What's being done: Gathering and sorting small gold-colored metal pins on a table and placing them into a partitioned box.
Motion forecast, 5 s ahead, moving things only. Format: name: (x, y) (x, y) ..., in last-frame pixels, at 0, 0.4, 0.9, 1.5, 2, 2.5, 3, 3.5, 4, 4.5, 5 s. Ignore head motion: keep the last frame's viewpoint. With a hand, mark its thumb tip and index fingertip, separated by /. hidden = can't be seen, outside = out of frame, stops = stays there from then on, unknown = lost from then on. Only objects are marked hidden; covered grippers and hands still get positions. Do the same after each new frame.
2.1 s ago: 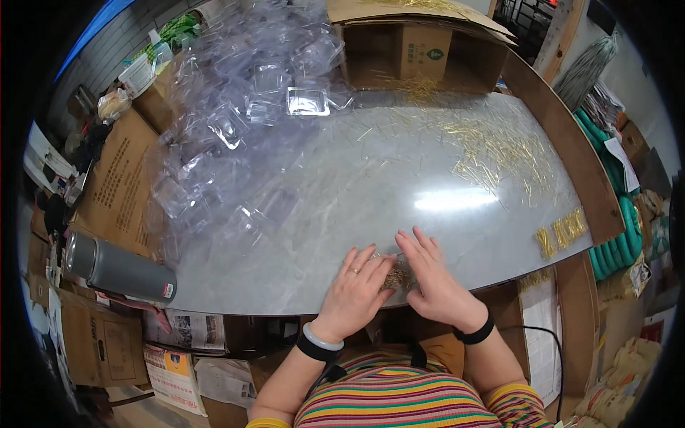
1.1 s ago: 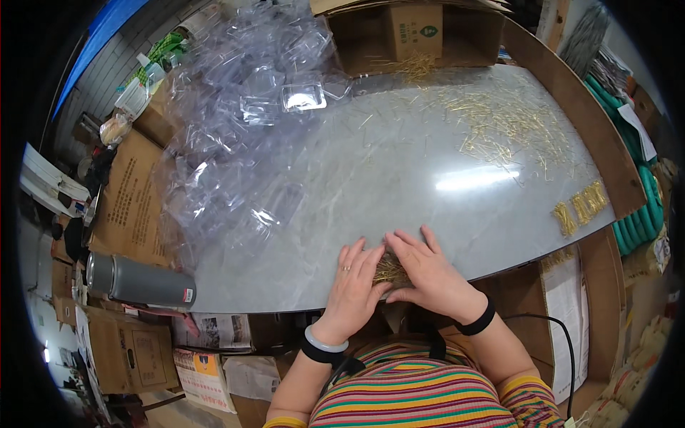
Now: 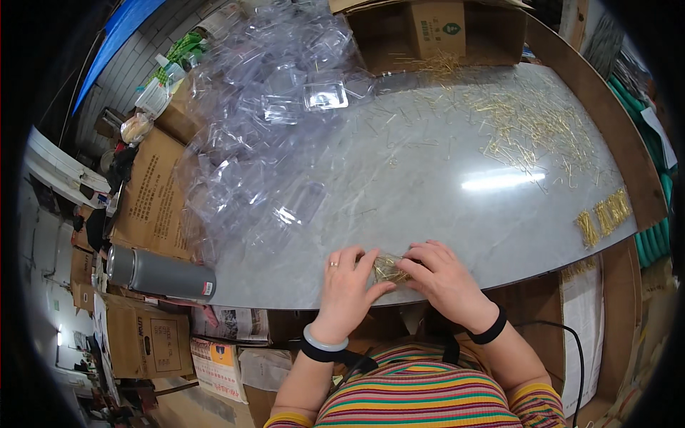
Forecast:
bunch of gold pins: (387, 270) (393, 270) (399, 274) (424, 267) (434, 263) (412, 268) (395, 272) (425, 267) (420, 264) (423, 260) (426, 259)
left hand: (388, 285)/(376, 249) (382, 293)/(376, 265) (397, 287)/(391, 246) (416, 292)/(411, 246) (420, 285)/(421, 249) (413, 285)/(405, 232) (391, 286)/(386, 268) (420, 292)/(414, 243) (413, 285)/(411, 254) (412, 280)/(410, 249) (411, 281)/(417, 243)
right hand: (411, 284)/(403, 263) (411, 275)/(406, 250) (413, 288)/(404, 253) (435, 283)/(439, 245) (459, 279)/(458, 242) (424, 280)/(418, 248) (413, 291)/(405, 264) (452, 279)/(450, 246) (444, 284)/(450, 253) (444, 288)/(447, 279) (452, 270)/(446, 254)

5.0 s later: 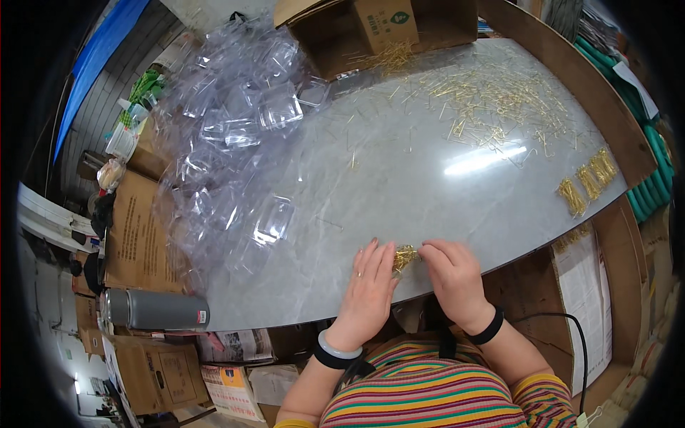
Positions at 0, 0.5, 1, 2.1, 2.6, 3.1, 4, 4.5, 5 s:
bunch of gold pins: (402, 257) (395, 253) (381, 273) (394, 259) (393, 258) (399, 255) (387, 274) (381, 342) (377, 288)
clear plastic tray: hidden hidden hidden hidden (262, 254) (384, 269) (407, 323) (383, 344) (377, 288)
left hand: (392, 281)/(391, 242) (388, 280)/(382, 241) (384, 286)/(365, 241) (237, 260)/(228, 255) (252, 247)/(251, 247) (374, 263)/(381, 265) (376, 309)/(398, 303) (361, 319)/(385, 310) (356, 279)/(357, 257)
right hand: (432, 264)/(422, 250) (407, 270)/(404, 233) (391, 282)/(379, 251) (417, 260)/(400, 241) (420, 258)/(402, 244) (420, 259)/(404, 242) (419, 275)/(392, 261) (399, 338)/(379, 329) (397, 287)/(384, 276)

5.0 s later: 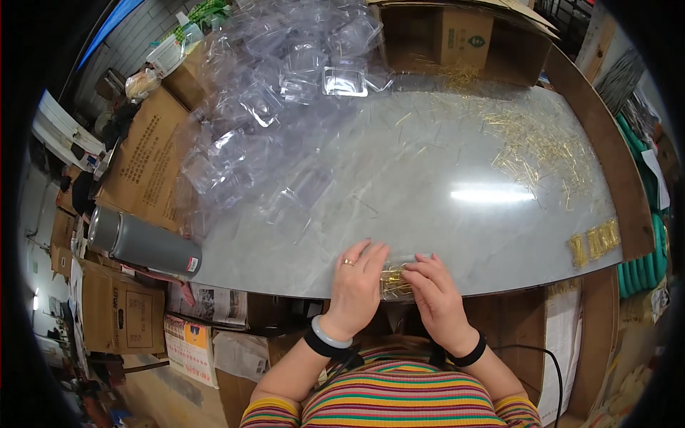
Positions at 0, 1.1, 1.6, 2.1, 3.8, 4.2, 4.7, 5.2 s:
bunch of gold pins: (395, 281) (418, 272) (412, 272) (408, 269) (412, 272) (412, 261) (419, 266) (416, 269)
clear plastic tray: (395, 281) (418, 272) (412, 272) (408, 269) (412, 272) (412, 263) (419, 267) (416, 269)
left hand: (375, 268)/(384, 247) (405, 295)/(404, 257) (404, 295)/(402, 256) (402, 297)/(401, 259) (402, 298)/(405, 265) (392, 281)/(380, 251) (419, 297)/(402, 252) (412, 296)/(404, 258)
right hand: (414, 286)/(408, 272) (431, 286)/(437, 260) (433, 279)/(433, 259) (428, 284)/(427, 260) (436, 258)/(434, 240) (445, 265)/(446, 247) (444, 271)/(447, 247) (425, 276)/(431, 244)

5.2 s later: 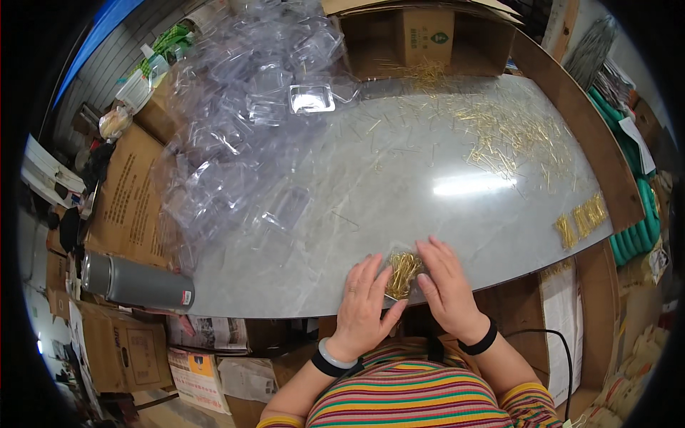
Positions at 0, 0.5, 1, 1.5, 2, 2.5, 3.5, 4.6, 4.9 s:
bunch of gold pins: (402, 275) (401, 277) (409, 276) (402, 267) (397, 266) (391, 264) (391, 271) (363, 255) (359, 256)
clear plastic tray: (402, 275) (401, 275) (409, 275) (402, 270) (397, 268) (389, 263) (389, 271) (361, 255) (359, 256)
small bunch of gold pins: hidden hidden hidden hidden hidden hidden (412, 150) (415, 232) (424, 258)
left hand: (403, 302)/(389, 266) (397, 311)/(386, 266) (386, 320)/(357, 255) (408, 297)/(388, 250) (395, 289)/(389, 254) (388, 289)/(385, 258) (382, 293)/(382, 263) (356, 277)/(351, 247) (355, 276)/(350, 248)
right hand: (413, 281)/(414, 250) (397, 303)/(402, 261) (397, 290)/(402, 259) (402, 293)/(411, 242) (410, 288)/(399, 237) (361, 143)/(366, 117) (421, 210)/(414, 180) (407, 237)/(393, 195) (433, 278)/(420, 237)

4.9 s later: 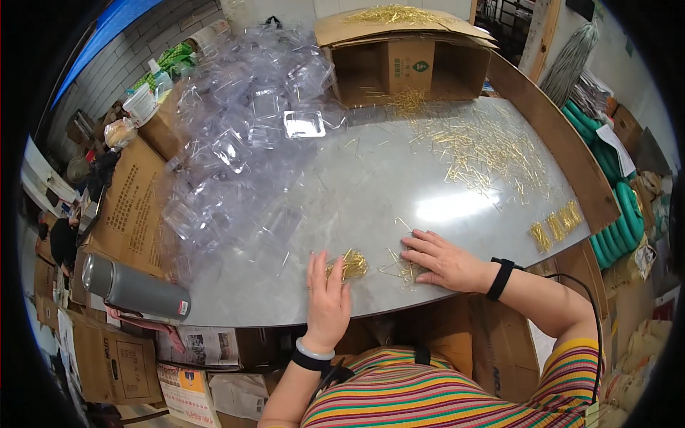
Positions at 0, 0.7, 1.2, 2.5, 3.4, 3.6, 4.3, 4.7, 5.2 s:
bunch of gold pins: (348, 266) (342, 254) stops
clear plastic tray: (348, 266) (342, 254) stops
small bunch of gold pins: (408, 269) (402, 277) (417, 269) (398, 281) (405, 283) (398, 289) (407, 282) (390, 290) (393, 278)
left hand: (345, 287)/(339, 260) (393, 296)/(379, 265) (404, 286)/(405, 256) (395, 299)/(392, 261) (406, 307)/(399, 269) (396, 307)/(391, 267) (397, 298)/(400, 266) (392, 305)/(382, 264) (383, 307)/(373, 271)
right hand: (417, 286)/(403, 250) (422, 290)/(402, 260) (433, 284)/(428, 259) (425, 287)/(414, 276) (421, 287)/(409, 258) (420, 288)/(405, 266) (425, 293)/(423, 245) (401, 301)/(396, 265) (415, 296)/(401, 276)

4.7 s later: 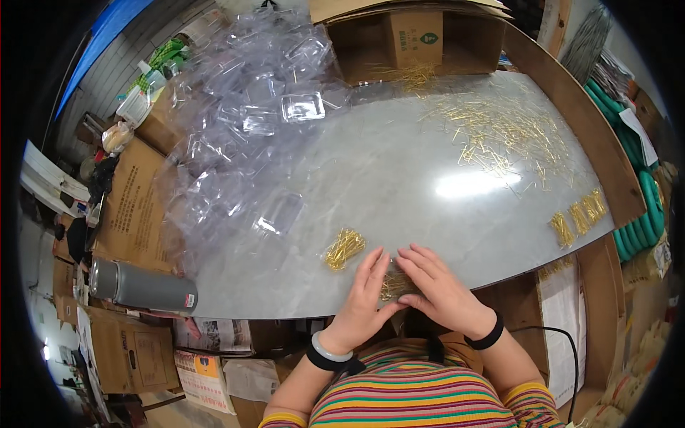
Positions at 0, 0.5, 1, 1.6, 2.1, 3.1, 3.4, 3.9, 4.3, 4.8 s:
small bunch of gold pins: (395, 284) (399, 271) (398, 273) (408, 275) (407, 275) (385, 276) (398, 274) (387, 280) (378, 279) (384, 275)
left hand: (398, 300)/(387, 256) (389, 300)/(378, 262) (390, 295)/(386, 253) (392, 295)/(395, 261) (392, 294)/(396, 261) (376, 296)/(370, 273) (388, 291)/(391, 260) (378, 288)/(384, 267) (348, 280)/(343, 273) (329, 252)/(335, 261)
right hand: (407, 296)/(401, 258) (422, 291)/(406, 270) (411, 293)/(406, 263) (434, 291)/(437, 274) (423, 296)/(419, 257) (399, 295)/(392, 268) (424, 290)/(421, 258) (401, 291)/(391, 265) (402, 289)/(389, 269) (408, 280)/(396, 265)

